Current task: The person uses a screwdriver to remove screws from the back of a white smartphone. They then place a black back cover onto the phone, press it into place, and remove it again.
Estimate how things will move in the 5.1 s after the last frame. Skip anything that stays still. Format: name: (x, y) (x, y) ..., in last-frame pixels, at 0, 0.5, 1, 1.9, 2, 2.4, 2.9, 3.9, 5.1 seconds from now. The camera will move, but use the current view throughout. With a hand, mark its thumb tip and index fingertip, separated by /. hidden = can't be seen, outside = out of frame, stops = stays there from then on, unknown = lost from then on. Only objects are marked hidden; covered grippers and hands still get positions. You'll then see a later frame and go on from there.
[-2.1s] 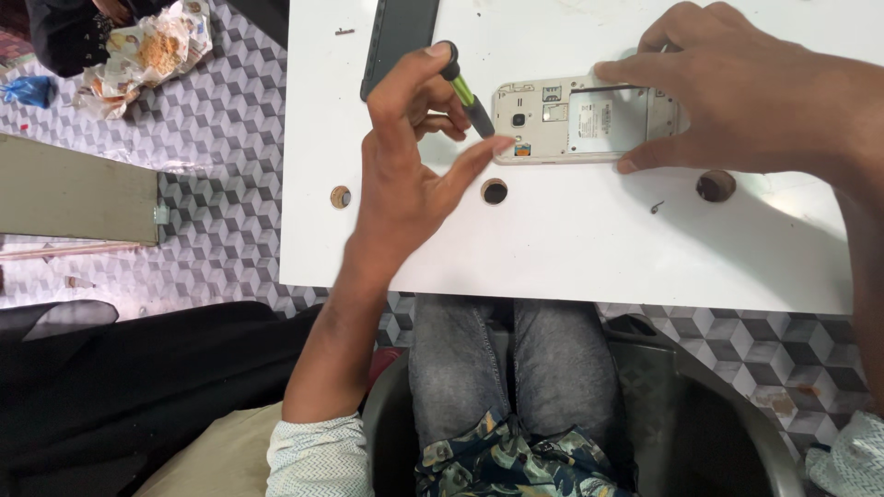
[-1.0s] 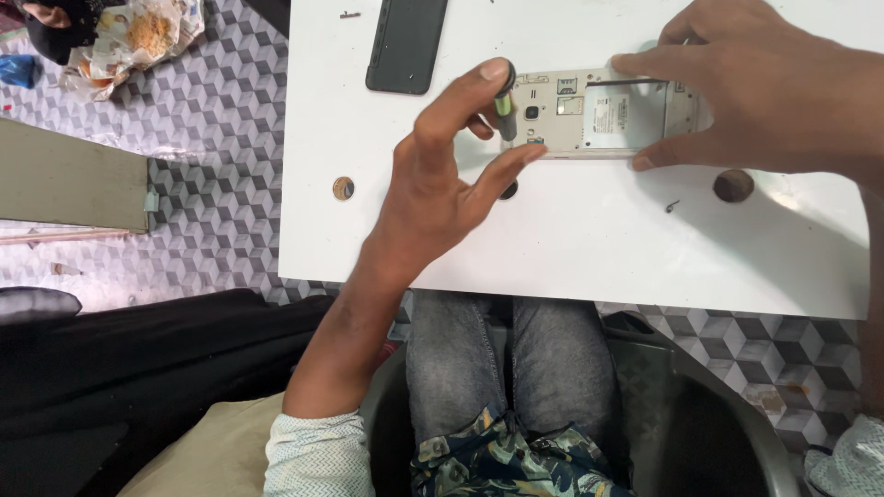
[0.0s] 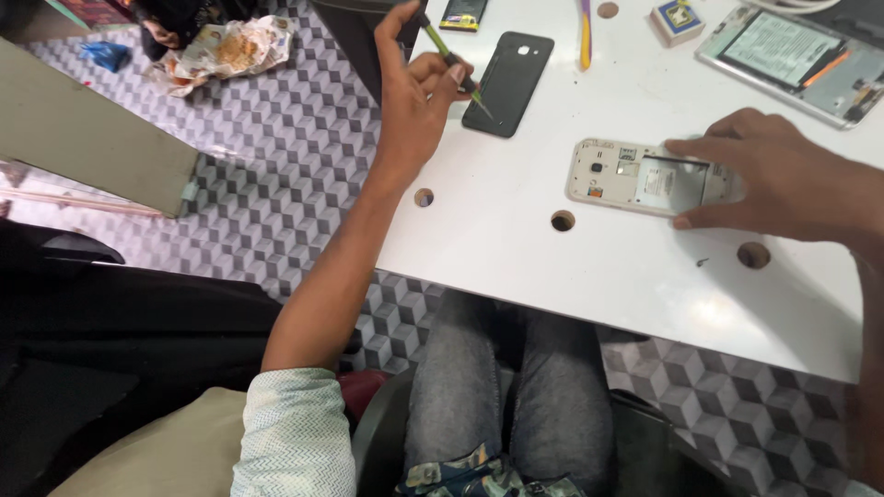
green and black screwdriver: (452, 61) (454, 62) (455, 65) (455, 64) (467, 63) (572, 101) (573, 114) (571, 117) (606, 122)
white smartphone with open back: (653, 179) (655, 179) (655, 180) (641, 178) (639, 178) (637, 176) stops
left hand: (457, 64)/(414, 3) (460, 71)/(418, 18) (460, 71)/(414, 18) (462, 69)/(410, 12) (476, 66)/(425, 13) (579, 112)/(548, 41) (581, 123)/(551, 59) (576, 124)/(549, 62) (615, 153)/(601, 77)
right hand: (686, 227)/(686, 149) (685, 229)/(684, 148) (686, 231)/(686, 148) (665, 234)/(691, 152) (656, 238)/(686, 154) (644, 242)/(682, 158) stops

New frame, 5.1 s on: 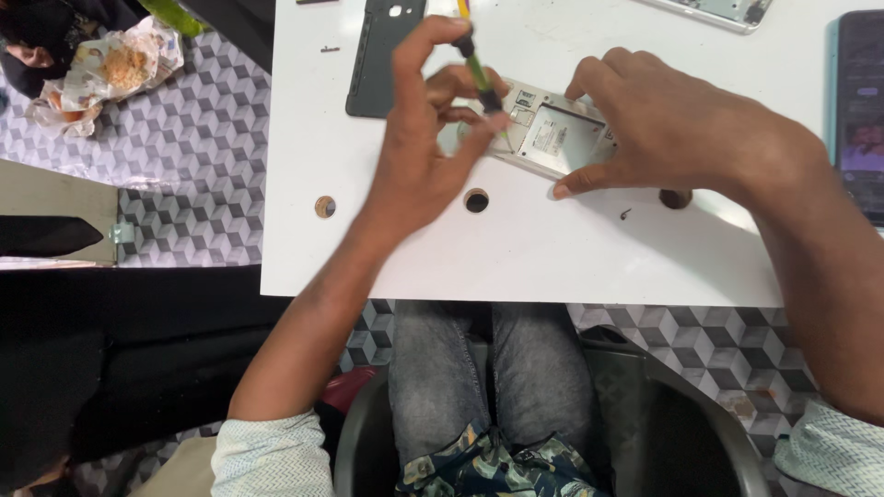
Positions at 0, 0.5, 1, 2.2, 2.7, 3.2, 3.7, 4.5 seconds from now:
green and black screwdriver: (485, 88) (501, 98) (494, 89) (512, 78) (513, 86) (507, 85) (514, 92) (506, 86)
left hand: (508, 119)/(461, 39) (528, 124)/(490, 48) (525, 106)/(470, 37) (526, 111)/(490, 24) (520, 101)/(502, 24) (527, 124)/(494, 28) (525, 133)/(495, 50) (516, 109)/(492, 24)

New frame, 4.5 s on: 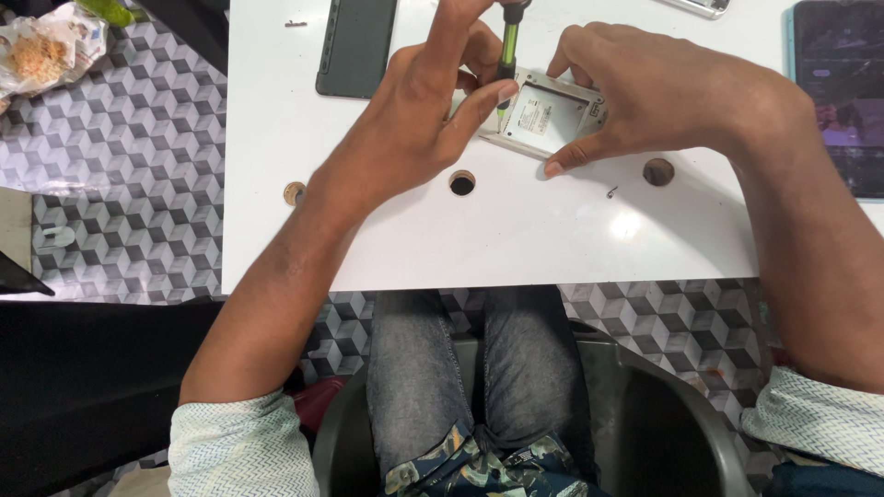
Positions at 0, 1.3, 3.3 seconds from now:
green and black screwdriver: (507, 62) (510, 67) (441, 22)
left hand: (511, 90)/outside (529, 91)/(505, 4) outside
right hand: (555, 179)/(581, 83) (559, 182)/(588, 86) (582, 157)/(569, 63)

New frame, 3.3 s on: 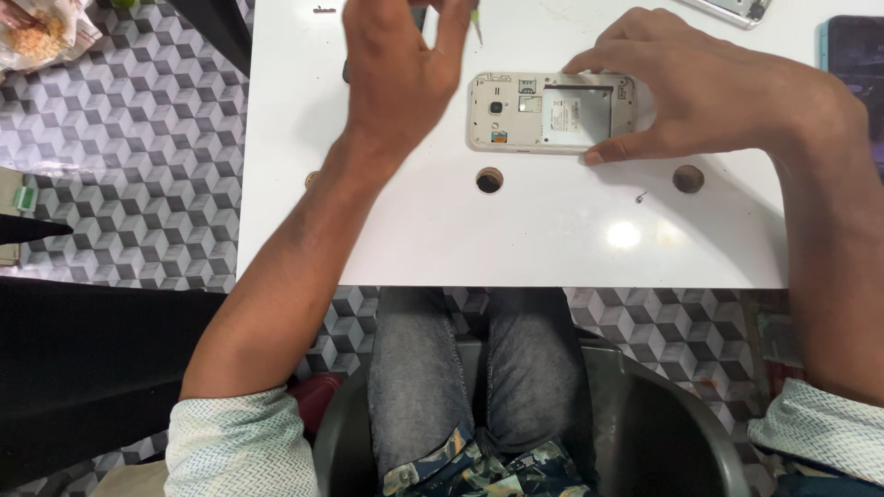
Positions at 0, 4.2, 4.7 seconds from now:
white smartphone with open back: (551, 112) (585, 90) (585, 90)
left hand: outside (219, 208)/(214, 169) (322, 278)/(317, 265)

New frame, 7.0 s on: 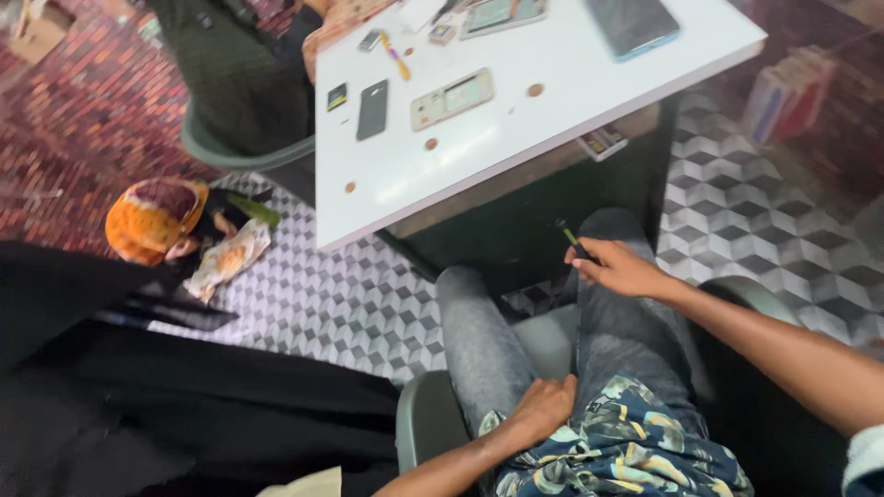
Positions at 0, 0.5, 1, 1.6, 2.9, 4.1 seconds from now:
green and black screwdriver: (577, 247) (558, 280) (526, 251) (502, 250) (339, 86) (386, 93)
white smartphone with open back: (452, 99) (452, 99) (452, 99) (452, 99) (467, 104) (468, 112)
left hand: (565, 398)/(567, 391) (543, 317)/(531, 289) (523, 257)/(525, 246) (501, 261)/(494, 228) (343, 81)/(347, 83) (387, 85)/(364, 68)
right hand: (572, 262)/(569, 260) (562, 292)/(552, 287) (543, 275)/(541, 266) (481, 120)/(466, 103) (469, 122)/(457, 90) (469, 129)/(459, 98)

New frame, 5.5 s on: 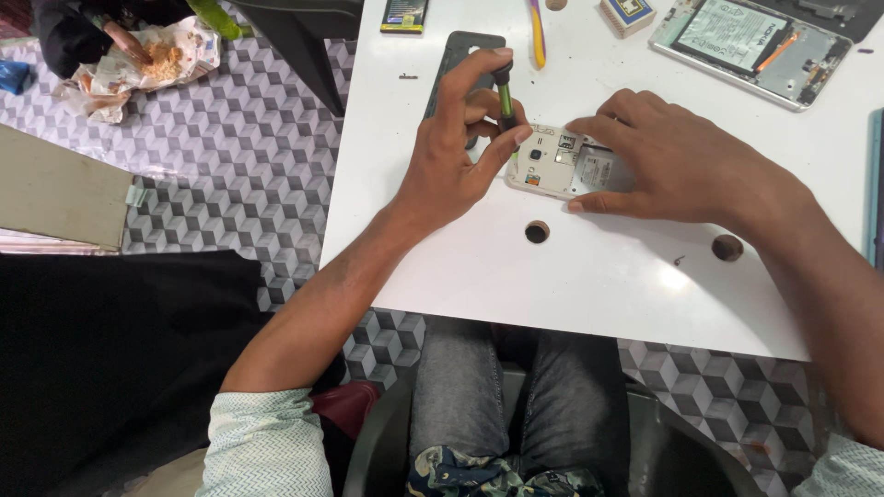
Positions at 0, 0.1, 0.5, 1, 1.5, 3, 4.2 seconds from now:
green and black screwdriver: (507, 110) (504, 109) (506, 112) (509, 114) (509, 125) (514, 130) (494, 102)
left hand: (525, 132)/(497, 58) (525, 132)/(499, 58) (524, 136)/(503, 62) (525, 138)/(504, 65) (536, 153)/(513, 84) (523, 167)/(510, 86) (502, 117)/(469, 69)

